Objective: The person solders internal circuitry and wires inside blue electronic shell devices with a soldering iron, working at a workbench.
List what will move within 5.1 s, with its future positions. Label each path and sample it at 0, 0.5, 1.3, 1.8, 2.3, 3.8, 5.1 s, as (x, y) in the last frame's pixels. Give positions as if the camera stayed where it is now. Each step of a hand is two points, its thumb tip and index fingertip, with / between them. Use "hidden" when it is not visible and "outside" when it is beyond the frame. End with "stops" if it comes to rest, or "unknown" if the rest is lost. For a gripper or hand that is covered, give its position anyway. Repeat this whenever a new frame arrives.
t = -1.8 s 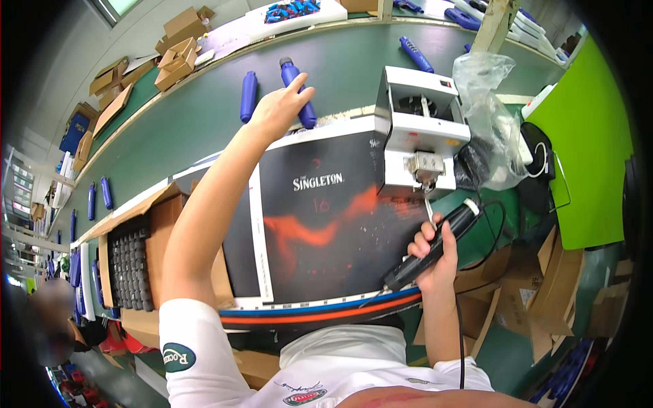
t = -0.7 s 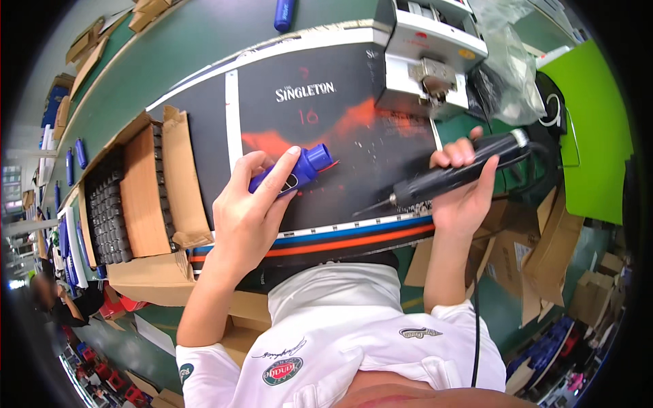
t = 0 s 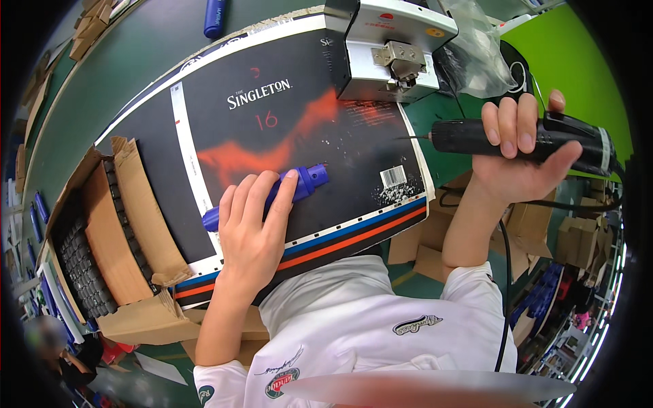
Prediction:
black electric screwdriver: (520, 141) (555, 92) (510, 75) (438, 195) (372, 208) (426, 174) (387, 185)
blue device shell: (265, 197) (272, 193) (266, 198) (266, 198) (267, 198) (332, 144) (306, 154)
left hand: (281, 206)/(294, 173) (287, 207)/(293, 176) (288, 205)/(295, 175) (290, 203)/(296, 173) (289, 207)/(299, 173) (335, 184)/(332, 82) (86, 223)/(72, 225)

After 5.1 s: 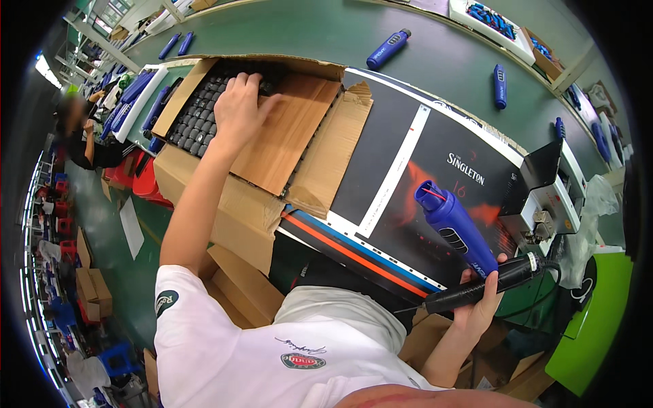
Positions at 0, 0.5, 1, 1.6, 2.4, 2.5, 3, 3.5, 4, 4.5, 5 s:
black electric screwdriver: (482, 286) (508, 294) (520, 302) (528, 314) (502, 174) (500, 174) (565, 249) (496, 294) (502, 293) (503, 292) (561, 317)
blue device shell: (456, 228) (462, 249) (469, 257) (477, 267) (478, 215) (484, 214) (509, 206) (474, 73) (483, 81) stops
blue device shell: (500, 87) (500, 87) (500, 87) (500, 87) (500, 87) (500, 87) (500, 87) (500, 87) (500, 87) (420, 159) (404, 224)
small black end cap: hidden (342, 165) (410, 219) (417, 227) hidden hidden hidden hidden hidden hidden hidden
left hand: (274, 93)/(262, 80) (333, 178)/(342, 146) (396, 232)/(418, 202) (405, 238)/(429, 215) (447, 213)/(463, 185) (467, 210)/(478, 189) (469, 188)/(484, 178) (413, 64)/(435, 60) (438, 45)/(438, 29) (434, 169)/(463, 146) (421, 241)/(452, 239)
right hand: (495, 273)/(504, 255) (506, 286)/(523, 267) (509, 295)/(529, 279) (514, 304)/(536, 289) (473, 190)/(511, 163) (476, 193)/(512, 165) (546, 225)/(560, 209) (519, 290)/(514, 274) (520, 292)/(515, 279) (525, 296)/(519, 278) (574, 332)/(587, 296)

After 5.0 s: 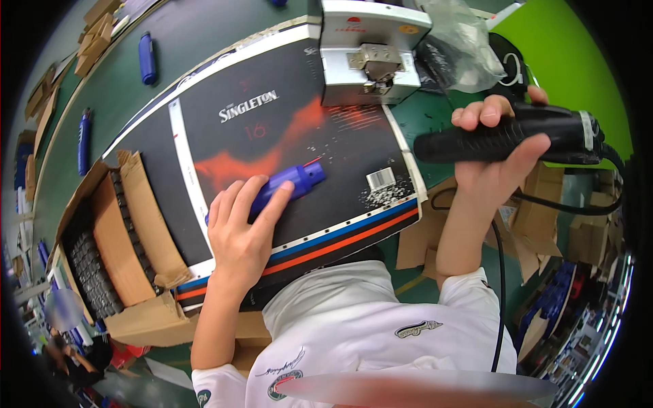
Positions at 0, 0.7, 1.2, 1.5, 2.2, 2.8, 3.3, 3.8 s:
black electric screwdriver: (507, 138) (508, 38) (513, 47) (503, 37) (464, 99) (356, 138) (350, 155) (334, 168)
blue device shell: (267, 194) (263, 184) (265, 185) (259, 186) (247, 189) (237, 198) hidden hidden
right hand: (547, 147)/(522, 81) outside outside outside (541, 63)/(490, 18) (443, 150)/(366, 70) (405, 217)/(375, 110) (361, 240)/(347, 134)

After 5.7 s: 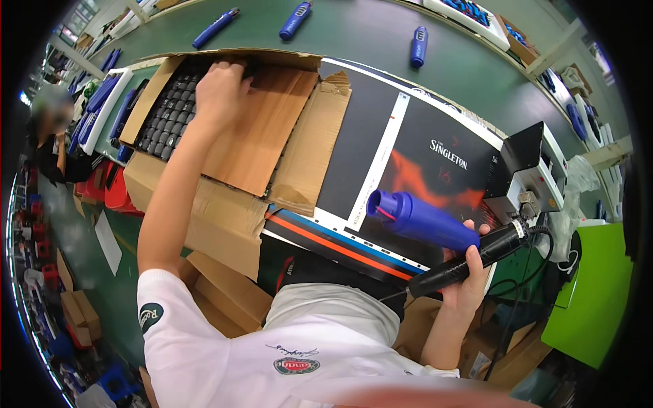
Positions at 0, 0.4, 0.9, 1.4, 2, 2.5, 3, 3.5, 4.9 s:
black electric screwdriver: (469, 261) (490, 268) (498, 278) (500, 275) (536, 289) (535, 203) (544, 231) (533, 269) (491, 271)
blue device shell: (423, 219) (445, 235) (452, 246) (462, 242) (495, 245) (474, 196) (458, 176) (443, 172) (415, 56)
blue device shell: (418, 47) (418, 47) (418, 47) (418, 47) (418, 47) (418, 47) (418, 47) (418, 47) (344, 15)
small black end cap: hidden (363, 197) (408, 211) (413, 214) (430, 206) (423, 198) (427, 213) (432, 232) (426, 37)
left hand: (248, 84)/(241, 67) (347, 213)/(364, 183) (390, 224)/(413, 199) (392, 227)/(411, 200) (418, 219)/(438, 196) (415, 204)/(430, 186) (462, 198)/(468, 186) (452, 197)/(473, 180) (351, 22)/(343, 9)
right hand: (467, 249)/(483, 226) (490, 258)/(505, 239) (498, 268)/(510, 252) (499, 266)/(509, 252) (530, 278)/(548, 261) (485, 198)/(515, 186) (514, 216)/(528, 199) (537, 260)/(543, 244) (501, 270)/(494, 257)

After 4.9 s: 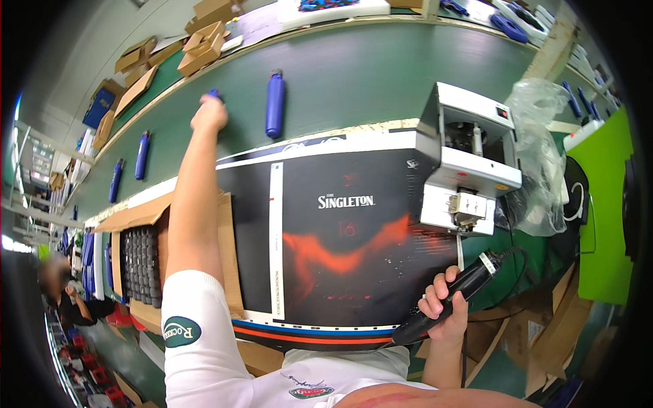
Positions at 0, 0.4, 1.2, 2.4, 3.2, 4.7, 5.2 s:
black electric screwdriver: (447, 299) (445, 297) (553, 285) (536, 229) (425, 332) (390, 347) (399, 342)
blue device shell: (213, 99) (264, 122) (332, 284) (332, 284) (315, 289) stops
left hand: (214, 108)/(203, 100) (266, 139)/(265, 112) (334, 289)/(346, 271) (335, 290)/(348, 272) stops
right hand: (458, 295)/(450, 277) (466, 292)/(448, 267) (602, 304)/(599, 262) (573, 178)/(544, 178) (475, 401)/(440, 320) outside/(389, 339) outside/(404, 330)

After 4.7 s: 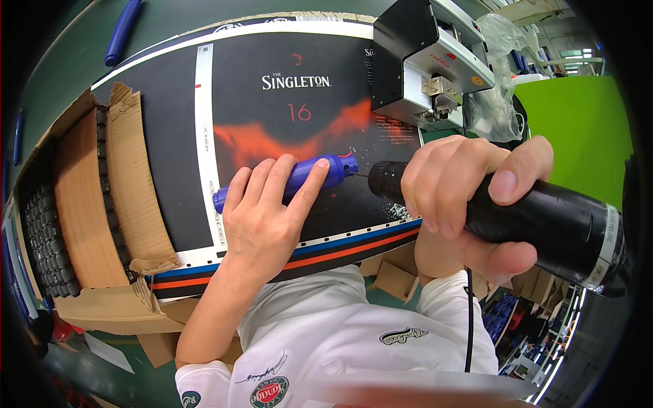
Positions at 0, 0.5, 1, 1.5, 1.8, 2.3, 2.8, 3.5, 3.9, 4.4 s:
black electric screwdriver: (495, 207) (499, 200) (475, 193) (475, 178) (476, 186) (477, 194) (476, 193) (502, 227) (496, 224) (482, 246)
left hand: (293, 195)/(322, 162) (295, 196)/(322, 162) (318, 199)/(321, 172) (310, 195)/(306, 187) (311, 193)/(305, 190) (313, 194)/(306, 191) (315, 196)/(308, 189) (314, 199)/(308, 168) stops
right hand: (520, 295)/(506, 189) (535, 284)/(516, 175) (558, 231)/(531, 171) (559, 178)/(539, 138) (566, 201)/(537, 155) (570, 220)/(551, 163) (568, 219)/(551, 158) (544, 295)/(544, 216) (531, 293)/(524, 210) (471, 329)/(488, 237)

